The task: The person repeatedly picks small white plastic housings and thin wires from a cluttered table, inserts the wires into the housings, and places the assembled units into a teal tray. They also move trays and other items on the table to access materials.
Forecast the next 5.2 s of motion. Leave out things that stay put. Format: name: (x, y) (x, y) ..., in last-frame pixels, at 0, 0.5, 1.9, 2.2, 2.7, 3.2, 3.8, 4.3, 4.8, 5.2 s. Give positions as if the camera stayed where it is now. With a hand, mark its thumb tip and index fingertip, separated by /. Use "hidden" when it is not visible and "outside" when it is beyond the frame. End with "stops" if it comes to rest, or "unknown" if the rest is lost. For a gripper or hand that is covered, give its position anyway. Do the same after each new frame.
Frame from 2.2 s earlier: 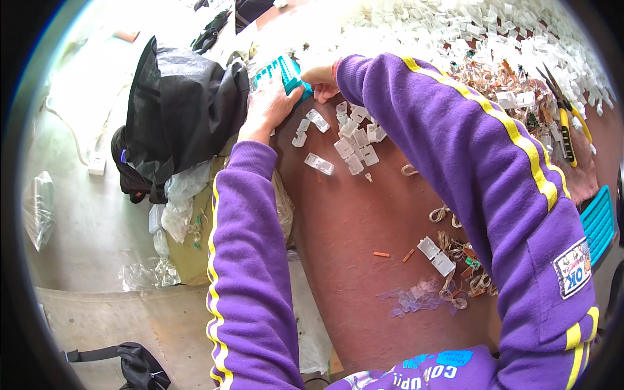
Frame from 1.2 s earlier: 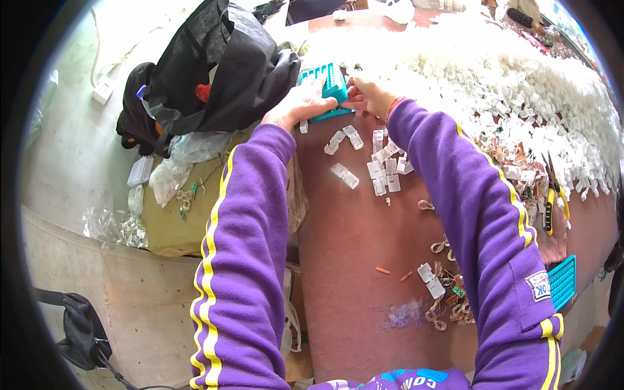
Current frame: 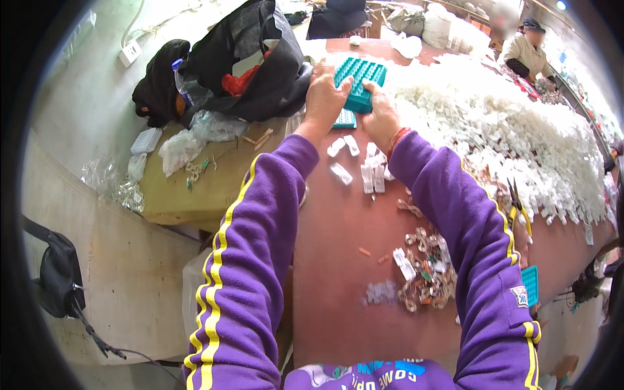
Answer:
stack of teal trays with button batteries: (358, 86) (378, 175) (349, 235) (343, 235) (362, 241) stops
empty teal plastic tray: (360, 75) (380, 161) (349, 225) (343, 222) (361, 232) (382, 160) (346, 108) (351, 110) (390, 214) (426, 251)
left hand: (350, 77)/(336, 63) (350, 157)/(356, 150) (323, 261)/(333, 219) (312, 221)/(326, 206) (309, 234)/(310, 213) (342, 343)/(346, 333) (344, 351)/(347, 344) (339, 350)/(343, 343) (330, 218)/(353, 212) (364, 251)/(373, 240)
right hand: (355, 105)/(356, 83) (395, 167)/(384, 166) (392, 234)/(373, 222) (365, 252)/(346, 205) (376, 258)/(360, 219) (384, 136)/(384, 136) (357, 104)/(361, 96) (365, 106)/(364, 97) (427, 220)/(413, 198) (457, 259)/(456, 241)

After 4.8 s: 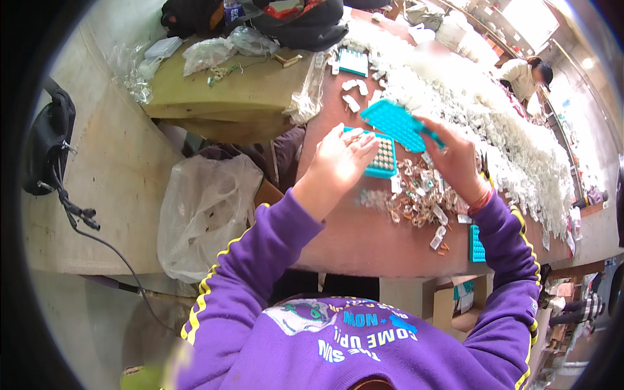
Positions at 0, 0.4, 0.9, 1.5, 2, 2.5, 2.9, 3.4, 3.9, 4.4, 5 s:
empty teal plastic tray: (398, 125) (420, 154) (373, 73) (357, 65) (354, 60) stops
left hand: (345, 124)/(363, 125) (367, 156)/(375, 151) (386, 201)/(398, 200) (380, 216)/(391, 210) (380, 217)/(391, 211) (379, 208)/(388, 202) (368, 192)/(385, 190) (357, 195)/(375, 198) (342, 175)/(359, 169) (346, 180)/(357, 179) (345, 178)/(355, 174)
right hand: (423, 137)/(417, 117) (442, 172)/(444, 153) (390, 73)/(384, 66) (365, 65)/(370, 58) (348, 75)/(345, 62) (351, 66)/(351, 50) (392, 206)/(386, 196) (375, 217)/(368, 208) (358, 142)/(358, 139) (347, 137)/(348, 135) (392, 140)/(392, 133)

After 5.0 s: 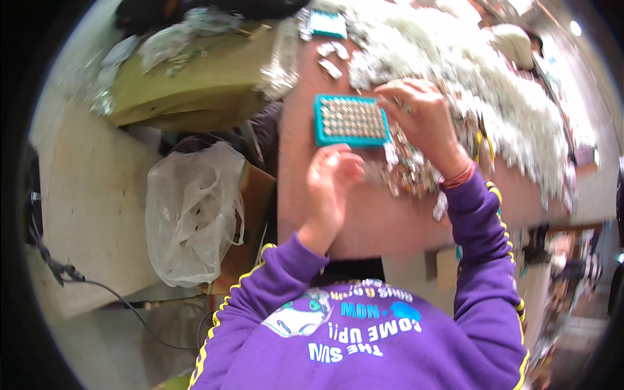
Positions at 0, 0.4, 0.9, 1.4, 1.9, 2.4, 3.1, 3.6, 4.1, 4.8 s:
white hinged plastic housing: hidden (393, 150) (393, 150) (388, 147) (395, 178) (324, 192) (351, 191) (344, 192) (332, 200) (367, 232)
coiled thin wire with small circuit board: hidden hidden hidden hidden hidden hidden (384, 194) (384, 201) (384, 209) (389, 280)
coiled thin wire bundle: hidden hidden (376, 164) (358, 197) (366, 203) (366, 200) (373, 191) (361, 176) stops
left hand: (333, 154)/(344, 148) (358, 158)/(359, 152) (374, 164)/(374, 160) (359, 191)/(357, 181) (386, 184)/(399, 164) (322, 173)/(324, 162) (372, 193)/(371, 186) (361, 192)/(362, 169) (365, 193)/(368, 184) (400, 229)/(407, 221)
right hand: (382, 106)/(382, 98) (426, 210)/(427, 201) (416, 206)/(417, 200) (393, 158)/(391, 146) (401, 179)/(397, 172) (384, 181)/(384, 178) (393, 197)/(402, 196) (401, 182)/(407, 189) (394, 214)/(399, 220) (399, 246)/(411, 235)

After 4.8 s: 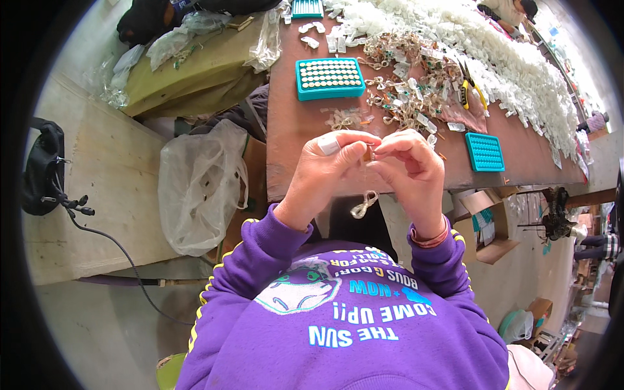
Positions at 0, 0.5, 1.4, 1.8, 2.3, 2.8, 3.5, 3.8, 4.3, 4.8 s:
white hinged plastic housing: (329, 144) (322, 143) (322, 142) (327, 140) (333, 138) (342, 143) (351, 148) (345, 146) (336, 142) (320, 145)
coiled thin wire with small circuit board: (365, 202) (369, 192) (370, 180) (372, 152) (364, 169) (371, 191) (377, 199) (362, 186) (350, 182) (339, 184)
left hand: (364, 142)/(376, 141) (359, 139)/(369, 133) (354, 137)/(362, 131) (343, 137)/(344, 128) (339, 148)/(344, 135) (344, 161)/(336, 147) (350, 164)/(344, 157) (346, 158)/(339, 153) (334, 153)/(330, 149) (310, 150)/(316, 147)
right hand: (371, 165)/(378, 149) (378, 156)/(369, 154) (368, 159)/(360, 158) (361, 144)/(363, 134) (359, 143)/(352, 143) (354, 159)/(352, 163) (360, 163)/(357, 169) (359, 175)/(360, 171) (350, 170)/(353, 171) (345, 173)/(345, 166)

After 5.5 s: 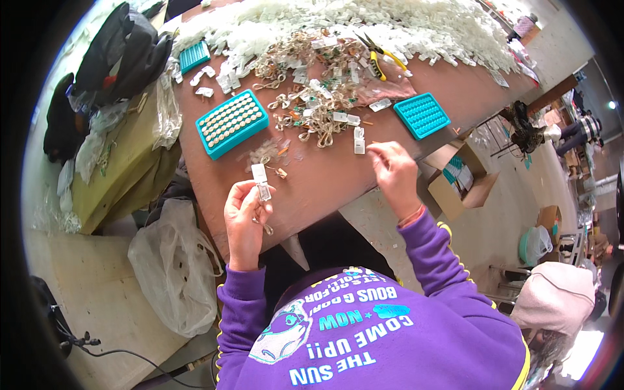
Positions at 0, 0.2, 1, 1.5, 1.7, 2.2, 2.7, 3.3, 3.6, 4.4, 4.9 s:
white hinged plastic housing: (261, 182) (275, 187) (275, 190) (268, 190) (269, 191) (273, 191) (275, 193) (277, 190) (273, 191) (272, 189) (272, 186)
thin small stick tool: (371, 144) (377, 142) (376, 142) (384, 137) hidden hidden hidden (365, 124) (345, 134) (280, 172) (275, 169)
left hand: (254, 188)/(258, 185) (267, 190)/(271, 187) (269, 198)/(269, 192) (263, 194)/(265, 191) (263, 195)/(265, 192) (268, 198)/(268, 192) (268, 200)/(269, 195) (274, 195)/(272, 194) (268, 198)/(266, 196) (269, 194)/(265, 189) (270, 194)/(265, 194)
right hand: (372, 154)/(371, 148) (385, 142)/(385, 138) (385, 141)/(385, 142) (389, 148)/(393, 144) (434, 171)/(436, 165) (441, 192)/(443, 179) (372, 150)/(374, 149) (373, 138)/(375, 132) (310, 178)/(308, 174) (289, 185)/(290, 184) (282, 186)/(283, 185)

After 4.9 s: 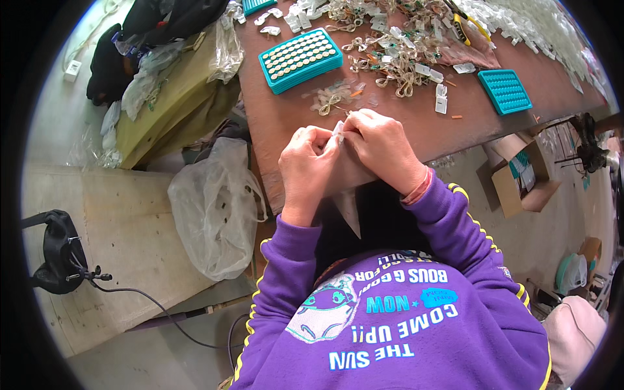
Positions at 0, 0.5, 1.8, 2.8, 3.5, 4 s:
white hinged plastic housing: (337, 131) (338, 131) (340, 136) (340, 136) (335, 131) (304, 110)
thin small stick tool: (344, 111) hidden (348, 111) (347, 110) (353, 114) (378, 111)
left hand: (334, 139)/(328, 139) (337, 140)/(331, 143) (338, 141)/(331, 143) (340, 139)/(331, 142) (335, 131)/(326, 139) (302, 116)/(306, 112)
right hand: (349, 131)/(350, 131) (345, 131)/(348, 129) (351, 134)/(353, 132) (347, 132)/(351, 131) (365, 125)/(363, 124) (378, 84)/(372, 76)

